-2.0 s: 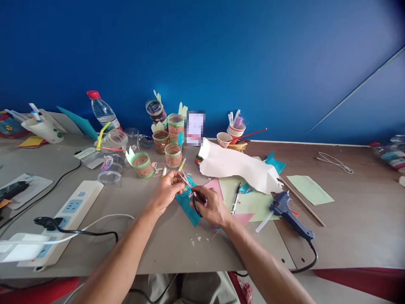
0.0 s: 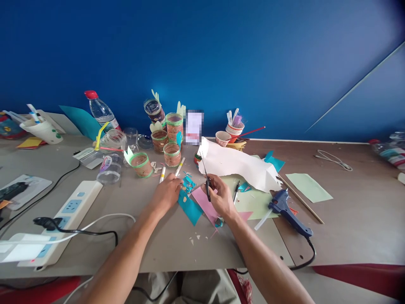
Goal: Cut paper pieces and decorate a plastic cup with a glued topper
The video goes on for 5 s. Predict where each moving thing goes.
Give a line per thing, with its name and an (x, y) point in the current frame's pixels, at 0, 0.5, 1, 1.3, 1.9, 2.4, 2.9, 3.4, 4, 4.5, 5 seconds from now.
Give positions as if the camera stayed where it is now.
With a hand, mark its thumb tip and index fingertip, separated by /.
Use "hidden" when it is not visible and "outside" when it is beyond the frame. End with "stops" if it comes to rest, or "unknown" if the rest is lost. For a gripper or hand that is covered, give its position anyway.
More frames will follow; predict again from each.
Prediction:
black-handled scissors: (207, 182) (207, 182) (197, 185) (193, 187) (192, 188) (192, 188) (195, 188) (192, 189) (200, 187) stops
small pale paper cutout: hidden (184, 184) (184, 176) (179, 172) (179, 171) (179, 172) (186, 177) (184, 177) (187, 178) (191, 186) (193, 193)
left hand: (182, 186)/(186, 185) (185, 185)/(186, 186) (184, 177)/(183, 176) (183, 177)/(179, 172) (183, 178)/(179, 170) (183, 178)/(180, 170) (187, 177)/(186, 179) (187, 178)/(186, 182) (188, 179)/(186, 184) (193, 185)/(188, 191) (195, 196)/(192, 200)
right hand: (204, 185)/(203, 179) (206, 186)/(202, 179) (198, 194)/(193, 186) (194, 198)/(190, 188) (193, 199)/(190, 189) (193, 199)/(189, 191) (194, 195)/(190, 188) (192, 198)/(188, 189) (194, 191)/(193, 184) (195, 190)/(196, 179) (196, 193)/(196, 181)

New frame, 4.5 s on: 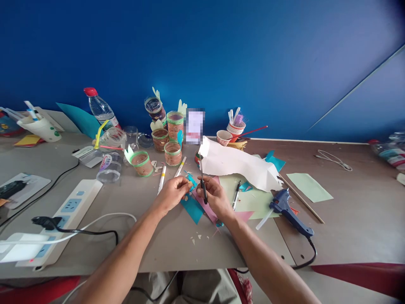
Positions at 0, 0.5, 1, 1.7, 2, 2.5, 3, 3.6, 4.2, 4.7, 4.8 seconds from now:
black-handled scissors: (203, 184) (201, 185) (204, 182) (193, 190) (194, 190) (193, 189) (204, 183) (202, 185) (209, 178) (200, 185) (196, 185)
small pale paper cutout: (192, 185) (194, 193) (196, 191) (189, 178) (189, 179) (188, 179) (189, 180) (195, 192) (198, 188) (189, 179) (188, 178)
left hand: (195, 184)/(190, 190) (196, 196)/(193, 200) (197, 190)/(194, 195) (190, 180)/(188, 183) (190, 180)/(188, 184) (190, 180)/(188, 183) (191, 181)/(188, 186) (196, 196)/(193, 199) (203, 189)/(199, 192) (192, 180)/(189, 183) (190, 179)/(188, 182)
right hand: (196, 189)/(198, 179) (197, 192)/(197, 180) (199, 187)/(201, 178) (193, 199)/(190, 190) (193, 197)/(190, 190) (193, 197)/(189, 190) (199, 188)/(198, 180) (198, 192)/(198, 180) (202, 184)/(205, 176) (196, 194)/(195, 183) (195, 196)/(193, 186)

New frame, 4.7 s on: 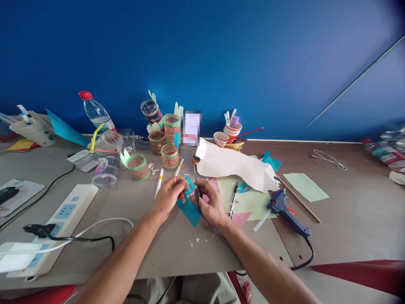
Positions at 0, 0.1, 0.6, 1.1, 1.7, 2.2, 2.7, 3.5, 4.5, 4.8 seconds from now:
black-handled scissors: (197, 187) (194, 188) (190, 191) (190, 192) (191, 191) (204, 183) (201, 185) (203, 182) (191, 190) (190, 191)
small pale paper cutout: (187, 182) (185, 181) (184, 180) (184, 181) (185, 181) (187, 183) (193, 192) (194, 189) (182, 180) (183, 180)
left hand: (189, 182)/(186, 186) (188, 182)/(185, 185) (186, 181)/(183, 185) (188, 181)/(185, 186) (189, 181)/(185, 186) (189, 184)/(186, 187) (196, 192)/(192, 194) (199, 190)/(195, 193) (185, 182)/(183, 185) (184, 184)/(183, 186)
right hand: (194, 197)/(193, 186) (193, 199)/(190, 189) (192, 203)/(188, 192) (191, 201)/(188, 191) (192, 200)/(188, 190) (197, 188)/(200, 178) (196, 191)/(199, 180) (196, 190)/(199, 180) (194, 201)/(189, 191) (195, 203)/(188, 192)

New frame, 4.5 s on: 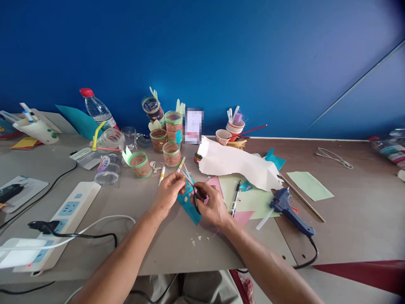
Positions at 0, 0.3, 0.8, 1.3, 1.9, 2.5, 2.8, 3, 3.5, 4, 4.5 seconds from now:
black-handled scissors: (193, 187) (192, 189) (192, 189) (198, 184) (201, 181) (202, 185) (197, 187) (196, 187) (190, 187) (209, 182) (209, 182)
small pale paper cutout: (184, 177) (185, 178) (185, 178) (186, 177) (182, 176) (177, 175) (174, 175) (172, 176) (170, 175) (173, 177) (183, 195)
left hand: (187, 180)/(185, 183) (186, 182)/(185, 184) (187, 182)/(186, 184) (188, 180)/(185, 182) (183, 177)/(181, 179) (180, 176)/(178, 178) (178, 176)/(177, 177) (177, 176)/(176, 178) (174, 173)/(173, 175) (177, 175)/(175, 178) (182, 194)/(180, 197)
right hand: (196, 199)/(191, 189) (197, 201)/(190, 189) (197, 200)/(190, 189) (199, 194)/(195, 185) (205, 190)/(200, 182) (208, 190)/(208, 179) (206, 191)/(206, 185) (205, 188)/(206, 185) (202, 185)/(200, 183) (191, 195)/(184, 196) (198, 186)/(191, 187)

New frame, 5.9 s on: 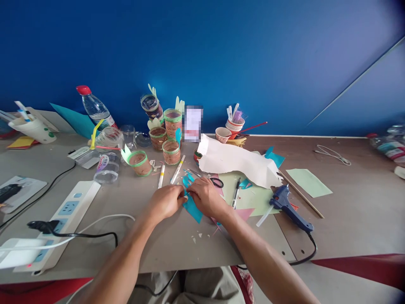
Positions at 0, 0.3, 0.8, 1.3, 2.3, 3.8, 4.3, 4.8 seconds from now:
left hand: (183, 198)/(181, 200) (184, 198)/(182, 200) (183, 196)/(181, 201) (178, 196)/(178, 204) (176, 177)/(174, 183) (157, 171)/(164, 170) (163, 173)/(172, 173) (157, 167)/(164, 168)
right hand: (191, 191)/(187, 194) (191, 191)/(188, 193) (192, 192)/(188, 193) (191, 192)/(188, 196) (208, 175)/(201, 175) (198, 175)/(194, 177) (200, 179)/(193, 180) (185, 175)/(178, 173)

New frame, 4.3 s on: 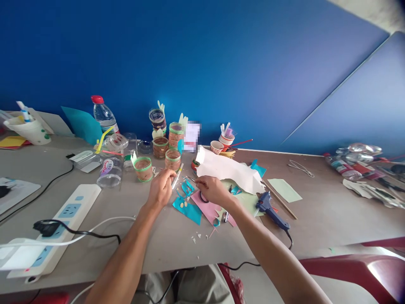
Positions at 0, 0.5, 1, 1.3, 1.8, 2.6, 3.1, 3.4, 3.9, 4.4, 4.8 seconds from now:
white and yellow marker: (178, 176) (178, 176) (177, 175) (194, 170) (196, 172) (204, 176) (208, 174) (201, 179) (213, 169) (210, 174) (203, 201)
left hand: (169, 177)/(176, 178) (165, 172)/(170, 173) (166, 169)/(168, 171) (184, 178)/(188, 179) (195, 183)/(192, 190) (198, 185)/(205, 187) (200, 184)/(206, 185) (191, 176)/(204, 190) (186, 173)/(187, 179) (174, 232)/(187, 223) (177, 232)/(187, 222)
right hand: (200, 184)/(193, 185) (186, 181)/(179, 178) (183, 173)/(180, 173) (198, 164)/(198, 168) (193, 175)/(189, 175) (201, 176)/(196, 183) (203, 173)/(199, 182) (207, 171)/(198, 177) (215, 166)/(209, 167) (206, 174)/(203, 171) (194, 201)/(190, 197)

